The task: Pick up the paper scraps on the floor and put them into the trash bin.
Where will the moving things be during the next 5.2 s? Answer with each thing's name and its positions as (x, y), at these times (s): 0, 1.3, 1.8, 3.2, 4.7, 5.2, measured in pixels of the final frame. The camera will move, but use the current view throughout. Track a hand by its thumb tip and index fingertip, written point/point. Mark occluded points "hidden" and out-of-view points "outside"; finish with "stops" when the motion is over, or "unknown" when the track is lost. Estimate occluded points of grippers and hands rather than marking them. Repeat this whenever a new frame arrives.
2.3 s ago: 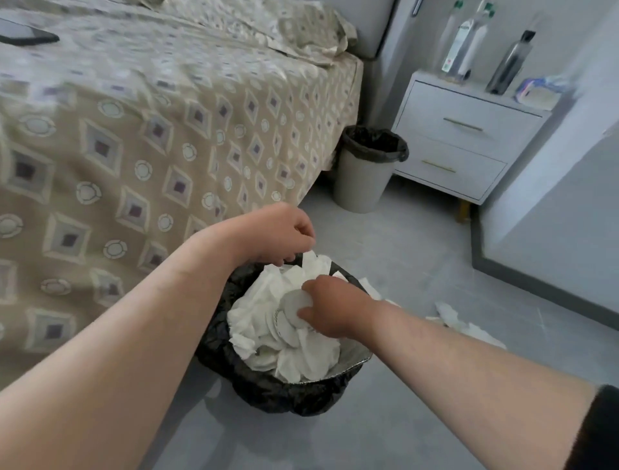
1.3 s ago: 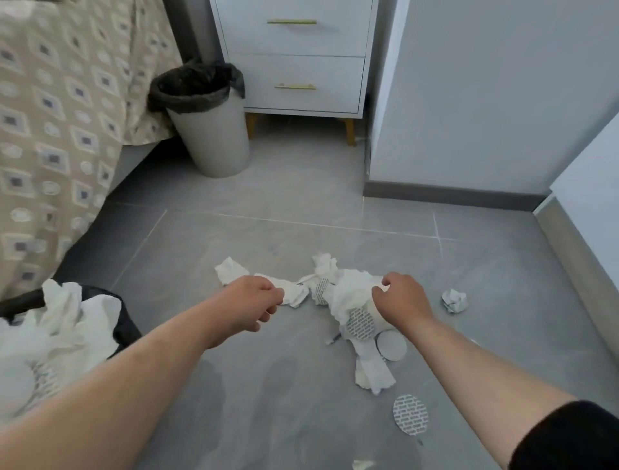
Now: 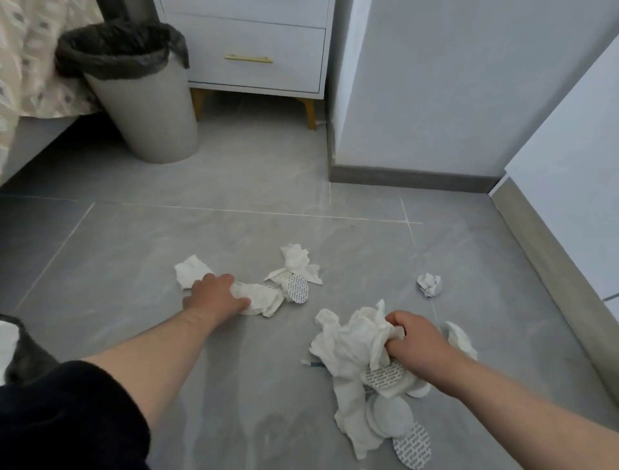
small bunch of white tissue scraps: (250, 294) (302, 278) (292, 304) outside hidden hidden
large crumpled white tissue wad: (358, 344) (347, 376) (364, 382) (169, 236) outside outside
left hand: (250, 300)/(232, 285) (309, 306)/(312, 267) (293, 309)/(294, 308) outside outside unknown
right hand: (387, 343)/(377, 336) (354, 403)/(355, 351) (388, 377)/(378, 362) (167, 251)/(170, 255) outside outside

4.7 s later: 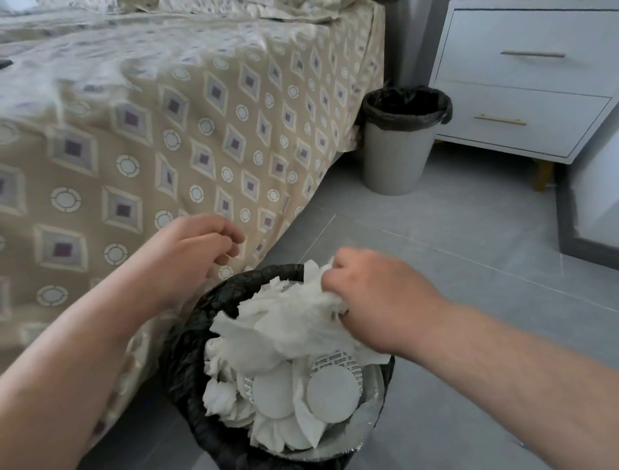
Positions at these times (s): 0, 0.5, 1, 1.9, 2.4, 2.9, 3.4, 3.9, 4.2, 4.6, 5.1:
large crumpled white tissue wad: (295, 315) (283, 346) (283, 346) hidden hidden hidden hidden hidden hidden hidden hidden
round printed seal with tissue scrap: (472, 379) (472, 379) (472, 379) (472, 379) (476, 396) (474, 396) (475, 398) (485, 404) outside outside outside
bunch of white paper scraps with blue strip: (585, 425) (585, 425) (585, 425) (585, 425) (585, 425) (585, 425) (561, 409) outside outside outside outside
left hand: (226, 240)/(251, 240) (217, 223)/(249, 224) (286, 204)/(310, 222) (471, 399)/(476, 382) (475, 395)/(481, 376) (472, 395)/(473, 377) (470, 392)/(474, 379) (488, 404)/(488, 397) outside outside outside
right hand: (336, 296)/(325, 289) (311, 334)/(287, 270) (482, 311)/(450, 260) outside (561, 452)/(550, 443) (558, 457)/(553, 447) (595, 432)/(577, 421) outside outside outside outside

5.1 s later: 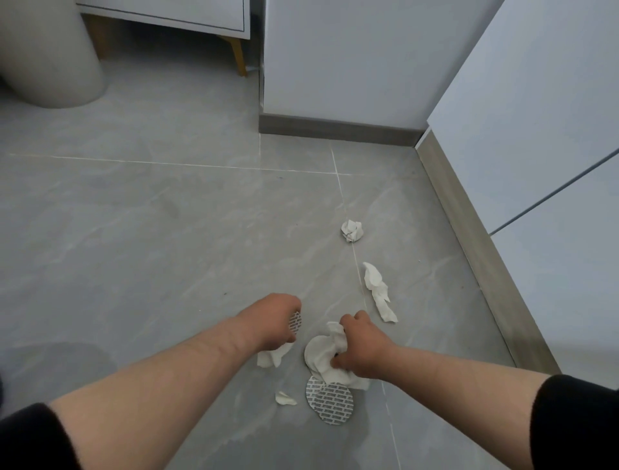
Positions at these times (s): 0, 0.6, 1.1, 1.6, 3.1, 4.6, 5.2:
round printed seal with tissue scrap: (293, 324) (280, 363) (289, 413) hidden (244, 332) hidden outside
bunch of white paper scraps with blue strip: (334, 354) (357, 352) (331, 387) (329, 388) (342, 240) outside hidden
left hand: (294, 332)/(298, 314) (276, 370)/(289, 350) (283, 397)/(297, 377) (283, 404)/(288, 408) (254, 335)/(253, 339) unknown
right hand: (332, 362)/(341, 333) (359, 353)/(370, 347) (339, 389)/(314, 328) (338, 383)/(334, 365) (336, 238)/(342, 227) outside outside

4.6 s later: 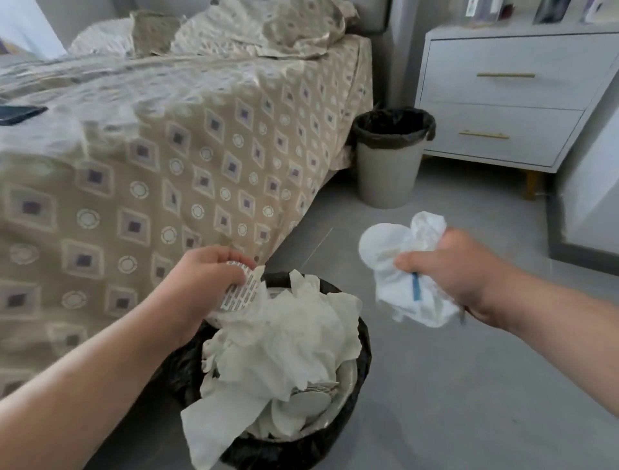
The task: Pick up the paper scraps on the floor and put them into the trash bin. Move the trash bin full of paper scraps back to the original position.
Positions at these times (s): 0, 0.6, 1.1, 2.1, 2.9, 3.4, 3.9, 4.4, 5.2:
small trash bin with black liner: (271, 373) (271, 373) (271, 373) (271, 373) (271, 373) (288, 376) (352, 322) (443, 251) outside
round printed seal with tissue scrap: (239, 291) (269, 323) (225, 327) (225, 327) (225, 327) (225, 327) hidden hidden hidden
bunch of white paper scraps with blue strip: (411, 271) (349, 276) (318, 271) (254, 326) (254, 326) (254, 326) hidden hidden hidden
left hand: (241, 282)/(258, 271) (268, 327)/(272, 316) (227, 232)/(234, 241) (235, 291)/(242, 277) (212, 303)/(222, 275) (197, 329)/(205, 339) (295, 262)/(295, 276) outside unknown
right hand: (395, 264)/(396, 254) (345, 269)/(345, 260) (322, 262)/(328, 253) (303, 299)/(319, 283) (318, 274)/(316, 281) (351, 326)/(341, 323) (433, 293)/(420, 285) outside unknown

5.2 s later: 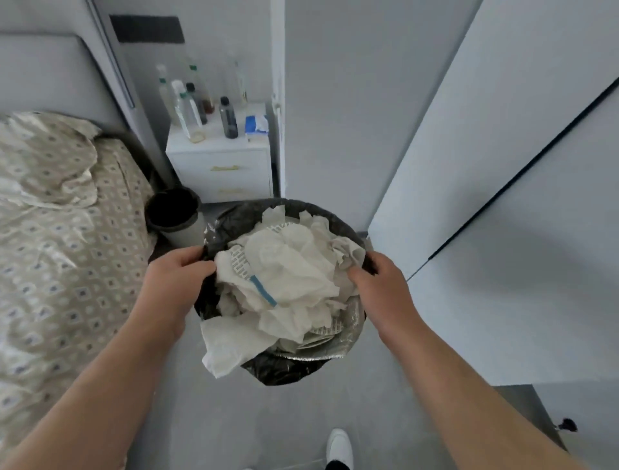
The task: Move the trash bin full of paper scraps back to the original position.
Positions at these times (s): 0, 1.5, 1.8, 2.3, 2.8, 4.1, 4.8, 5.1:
small trash bin with black liner: (283, 289) hidden outside outside outside (540, 438) (546, 439) (558, 441)
left hand: (214, 266)/(229, 249) outside outside outside outside (516, 407)/(518, 406) (530, 408)/(526, 404) (589, 417)/(587, 413)

